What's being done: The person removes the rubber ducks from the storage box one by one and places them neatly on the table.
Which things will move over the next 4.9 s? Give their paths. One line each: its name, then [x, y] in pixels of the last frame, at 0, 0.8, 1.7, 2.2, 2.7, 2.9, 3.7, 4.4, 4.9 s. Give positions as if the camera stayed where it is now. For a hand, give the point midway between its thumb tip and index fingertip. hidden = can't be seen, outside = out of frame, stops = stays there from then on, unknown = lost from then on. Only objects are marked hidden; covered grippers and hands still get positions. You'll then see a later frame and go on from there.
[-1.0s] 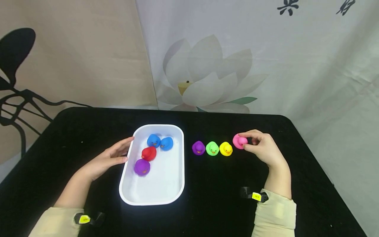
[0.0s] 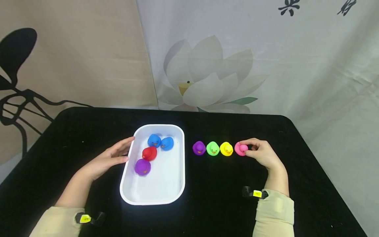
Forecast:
right hand: [238, 148] [238, 147] [216, 132] [187, 139] [163, 153] [158, 158] [141, 165] stops

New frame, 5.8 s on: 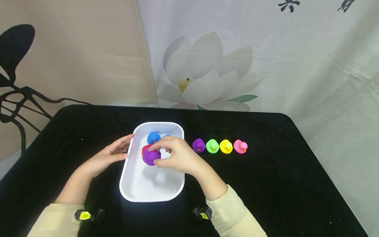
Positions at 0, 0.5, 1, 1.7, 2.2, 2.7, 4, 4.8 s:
purple rubber duck: [152, 156] [169, 150] [188, 146] [215, 141] [234, 135] [254, 135] [258, 142] [255, 146]
right hand: [149, 156] [167, 150] [187, 147] [215, 142] [234, 136] [253, 134] [257, 142] [254, 145]

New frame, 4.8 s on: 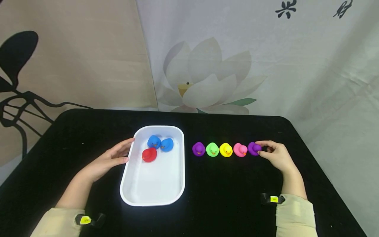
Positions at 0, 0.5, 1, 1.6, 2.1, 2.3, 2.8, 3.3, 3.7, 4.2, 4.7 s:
right hand: [254, 148] [253, 148] [253, 144] [243, 133] [220, 137] [210, 140] [190, 151] [169, 158] [152, 158] [144, 153] [141, 153]

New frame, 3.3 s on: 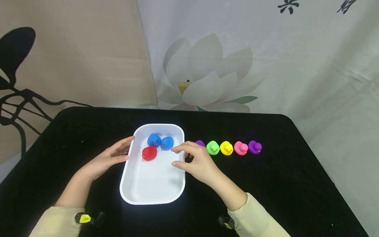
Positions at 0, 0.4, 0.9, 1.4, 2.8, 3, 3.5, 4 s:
red rubber duck: [149, 153] [149, 153] [149, 153] [149, 153] [149, 151] [149, 151] [151, 149] [162, 149]
right hand: [169, 157] [152, 156] [144, 152] [141, 151] [141, 151] [142, 151] [145, 149] [156, 149]

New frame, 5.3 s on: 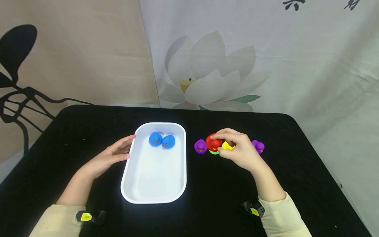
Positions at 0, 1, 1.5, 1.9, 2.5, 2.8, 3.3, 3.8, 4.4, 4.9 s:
red rubber duck: [214, 142] [249, 134] [263, 135] [270, 136] [273, 139] [273, 142] [272, 144] stops
right hand: [212, 144] [250, 136] [264, 135] [271, 136] [273, 140] [273, 142] [271, 144] [269, 146] [269, 145] [270, 141]

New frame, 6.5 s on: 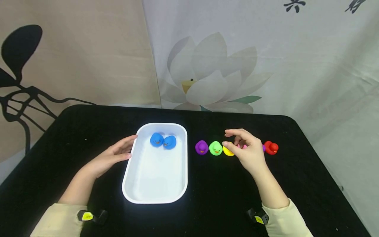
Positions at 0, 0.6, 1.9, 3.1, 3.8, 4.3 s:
blue rubber duck: [169, 142] [169, 142] [169, 142] [168, 141] [172, 137] [184, 137]
right hand: [222, 138] [185, 140] [163, 140] [161, 139] [168, 134] [180, 135]

